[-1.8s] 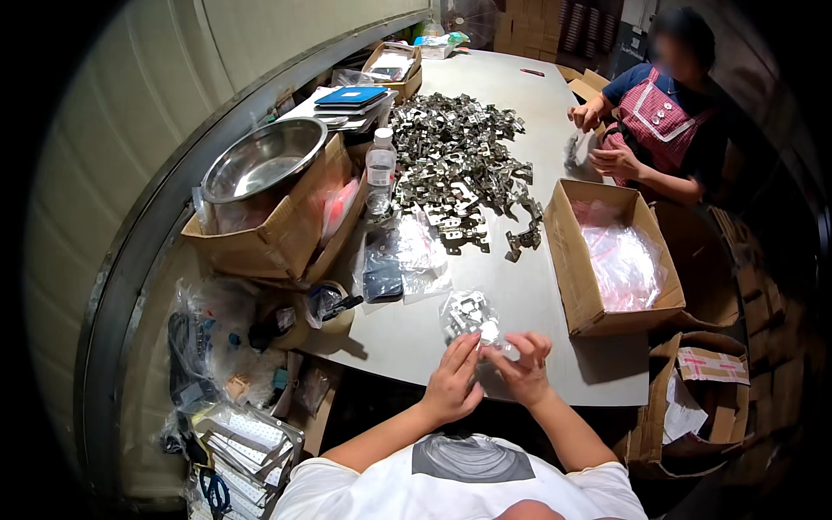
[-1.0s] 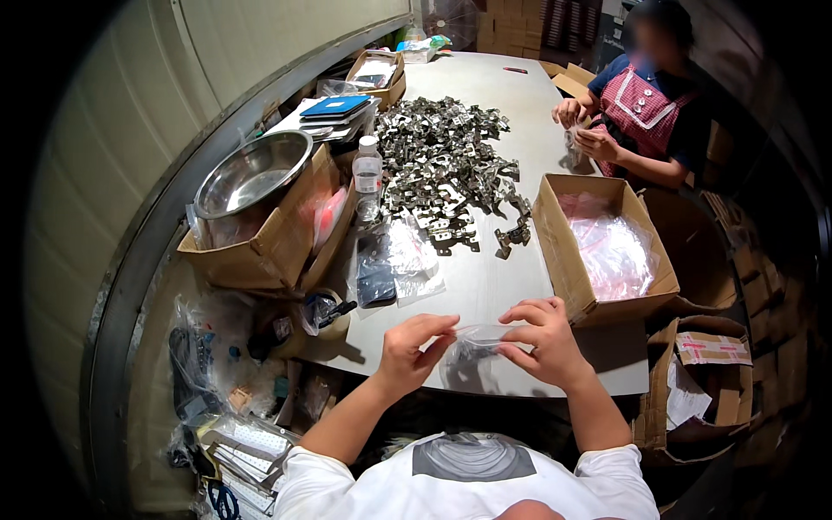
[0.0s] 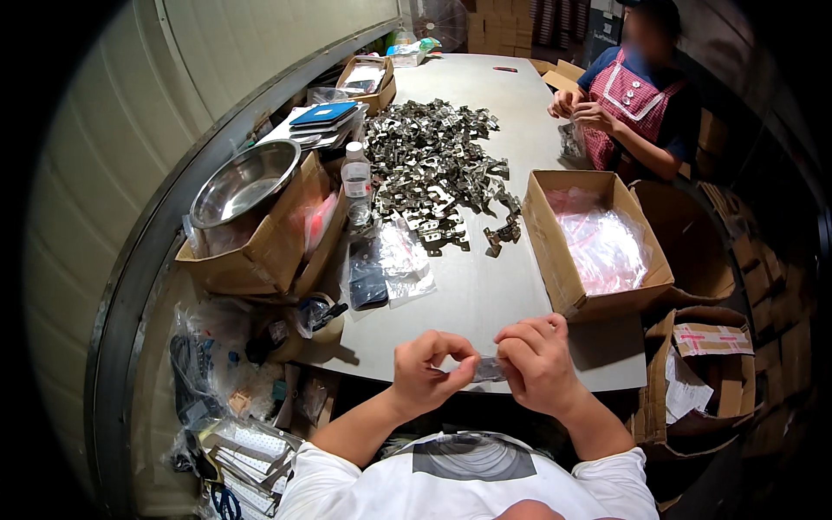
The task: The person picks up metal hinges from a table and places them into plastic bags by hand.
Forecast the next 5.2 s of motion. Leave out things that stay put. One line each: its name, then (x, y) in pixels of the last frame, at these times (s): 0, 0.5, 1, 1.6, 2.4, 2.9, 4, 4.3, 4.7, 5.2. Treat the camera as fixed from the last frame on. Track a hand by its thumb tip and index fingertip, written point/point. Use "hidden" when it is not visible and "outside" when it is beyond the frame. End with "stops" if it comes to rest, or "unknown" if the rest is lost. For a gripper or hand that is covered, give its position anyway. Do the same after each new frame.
clear zip bag filled with hinges: (484, 369) (495, 371) (498, 368) (613, 336) hidden hidden hidden hidden hidden hidden
clear plastic zip bag: hidden hidden hidden hidden (374, 260) (446, 358) (443, 381) (449, 385) (474, 391) (467, 386)
metal cabinet hinge: (502, 235) (502, 235) (502, 235) (502, 235) (502, 235) (502, 235) (502, 235) (504, 254) (485, 286) (491, 350)
left hand: (475, 359)/(442, 359) (490, 358)/(459, 359) (479, 355)/(439, 357) (490, 316)/(476, 306) (411, 269)/(401, 270) (453, 339)/(461, 338) (418, 359)/(431, 360) (423, 362)/(444, 355) (459, 365)/(474, 356) (467, 360)/(485, 349)
right hand: (505, 359)/(504, 355) (503, 356)/(507, 352) (533, 351)/(536, 350) (659, 310)/(663, 316) (507, 313)/(513, 310) (464, 328)/(461, 322) (511, 250)/(501, 231) (519, 245)/(509, 228) (501, 292)/(506, 282) (519, 337)/(497, 339)

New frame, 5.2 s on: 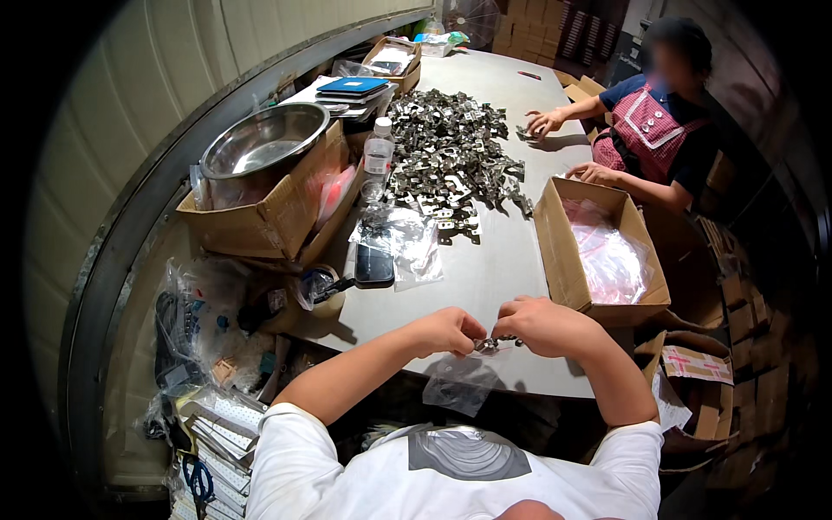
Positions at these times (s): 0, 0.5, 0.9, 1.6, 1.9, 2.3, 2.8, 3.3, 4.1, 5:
clear plastic zip bag: (463, 378) (469, 346) (486, 352) (502, 355) (502, 354) (504, 357) (505, 341) (476, 287) (451, 290) (448, 285)
metal cabinet hinge: (497, 343) (495, 310) (496, 310) (508, 313) (504, 321) (508, 324) (511, 325) (478, 296) (454, 280) (454, 276)
metal cabinet hinge: hidden hidden hidden hidden hidden hidden hidden hidden (492, 263) (484, 326)
left hand: (466, 352)/(485, 343) (473, 309)/(481, 305) (489, 326)/(496, 313) (490, 338)/(509, 319) (495, 335)/(505, 317) (491, 345)/(508, 325) (496, 327)/(521, 301) (477, 277)/(494, 244) (460, 333)/(468, 319) (450, 329)/(458, 304)
right hand: (523, 334)/(501, 334) (510, 303)/(503, 296) (501, 299)/(499, 292) (517, 293)/(516, 288) (504, 300)/(507, 297) (511, 303)/(509, 297) (523, 297)/(520, 294) (510, 277)/(504, 277) (505, 266)/(509, 257) (510, 346)/(508, 346)

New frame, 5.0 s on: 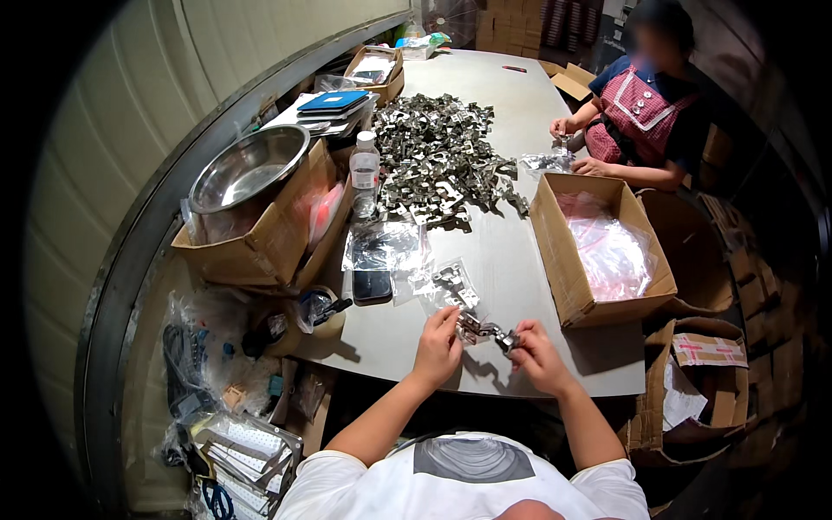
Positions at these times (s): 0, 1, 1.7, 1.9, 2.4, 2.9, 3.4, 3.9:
clear plastic zip bag: (449, 294) (452, 300) (471, 331) (482, 359) (491, 364) (506, 359) (507, 362) (515, 356)
metal cabinet hinge: (454, 285) (441, 298) hidden hidden hidden hidden hidden hidden
metal cabinet hinge: (487, 333) (461, 297) hidden hidden hidden hidden hidden hidden
left hand: (455, 338)/(460, 312) (466, 364)/(476, 334) (438, 312)/(444, 305) (455, 332)/(463, 326) (487, 340)/(478, 337) (491, 340)/(475, 340) (498, 342)/(487, 345) (487, 329)/(460, 335)
right hand: (516, 350)/(513, 351) (472, 330)/(459, 309) (501, 314)/(510, 311) (512, 346)/(517, 337) (502, 346)/(505, 338) (523, 351)/(529, 343) (513, 345)/(520, 340) (558, 349)/(564, 345)

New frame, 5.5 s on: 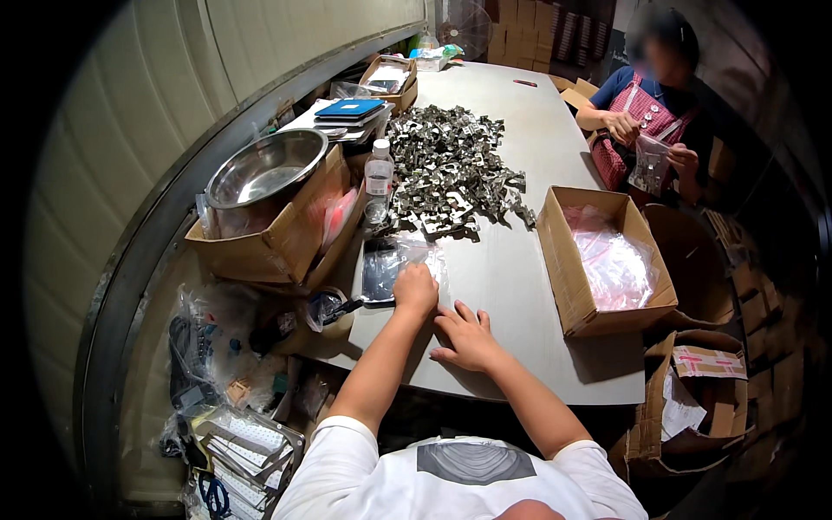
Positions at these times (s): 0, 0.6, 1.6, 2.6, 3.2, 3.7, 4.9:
clear plastic zip bag: (404, 264) (473, 353) (437, 381) (439, 356) (461, 367) (472, 349) (473, 325)
metal cabinet hinge: hidden hidden hidden (497, 292) (515, 341) (516, 342) (501, 357)
metal cabinet hinge: hidden hidden hidden (510, 271) (514, 297) stops
left hand: (429, 277)/(422, 275) (476, 345)/(483, 350) (427, 336)/(422, 330) (423, 337)/(441, 326) (437, 346)/(457, 330) (457, 345)/(471, 334) (488, 363)/(492, 340)
right hand: (435, 352)/(440, 323) (493, 349)/(492, 340) (476, 371)/(480, 364) (518, 314)/(511, 304) (519, 347)/(527, 332) (522, 362)/(530, 351) (499, 376)/(511, 370)

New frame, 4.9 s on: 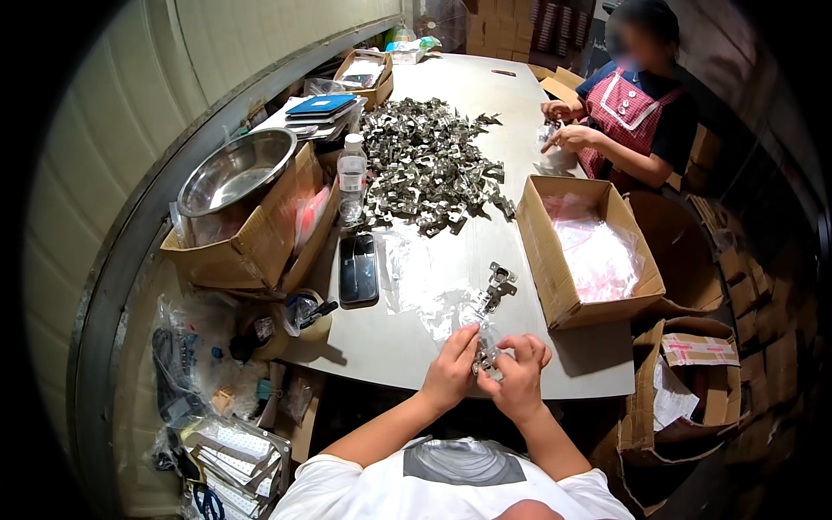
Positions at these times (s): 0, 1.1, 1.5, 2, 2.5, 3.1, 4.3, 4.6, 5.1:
clear plastic zip bag: (455, 321) (432, 334) (454, 331) (454, 329) (460, 347) (453, 345) stops
metal cabinet hinge: (486, 352) (483, 357) (493, 356) (483, 352) (469, 354) (456, 340) stops
metal cabinet hinge: (495, 287) (495, 287) (495, 287) (495, 287) (495, 287) (495, 287) (489, 298) (502, 338) (509, 348)
left hand: (473, 359)/(476, 334) (473, 364)/(481, 334) (462, 374)/(485, 355) (473, 375)/(491, 351) (472, 380)/(489, 362) (474, 387)/(495, 359) (439, 381)/(450, 368) (440, 377)/(452, 357) (447, 379)/(460, 357)
right hand: (485, 372)/(497, 366) (486, 378)/(492, 370) (501, 366)/(515, 366) (483, 380)/(490, 377) (484, 381)/(491, 379) (482, 372)/(488, 368) (514, 303)/(507, 289) (517, 364)/(516, 355) (524, 367)/(526, 364)

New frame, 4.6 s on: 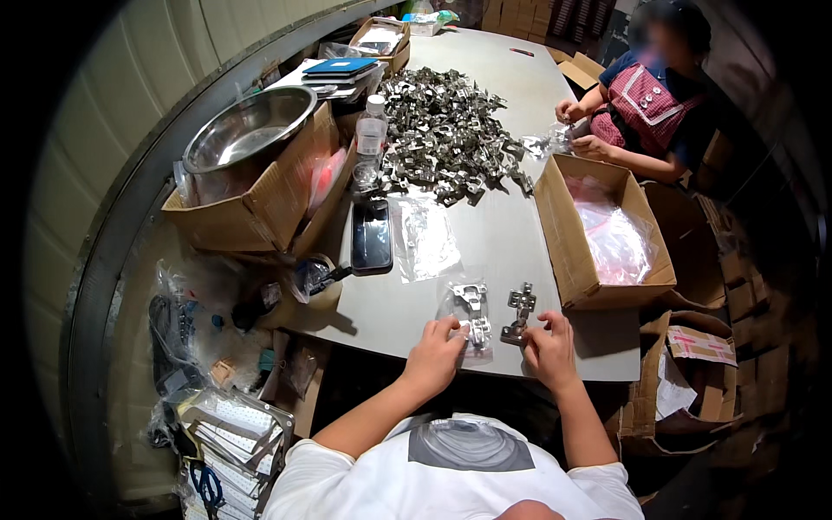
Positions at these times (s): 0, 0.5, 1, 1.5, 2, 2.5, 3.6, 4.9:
clear plastic zip bag: (465, 320) (466, 317) (463, 311) (471, 317) (468, 311) (502, 358) (515, 359) (701, 282)
metal cabinet hinge: (473, 315) (472, 312) (468, 303) (463, 313) (455, 309) hidden hidden hidden
metal cabinet hinge: (520, 315) (528, 325) (505, 360) (481, 320) (477, 305) hidden hidden hidden
left hand: (452, 351)/(465, 331) (460, 353)/(475, 331) (473, 353)/(492, 328) (481, 370)/(497, 348) (454, 371)/(466, 344) (474, 339)/(480, 335) (512, 338)/(504, 332) (466, 295)/(465, 276)
right hand: (530, 342)/(529, 333) (537, 345)/(539, 342) (509, 373)/(506, 366) (492, 357)/(494, 351) (476, 354)/(481, 327) (527, 354)/(532, 347) (527, 346)/(534, 334) (738, 275)/(740, 282)

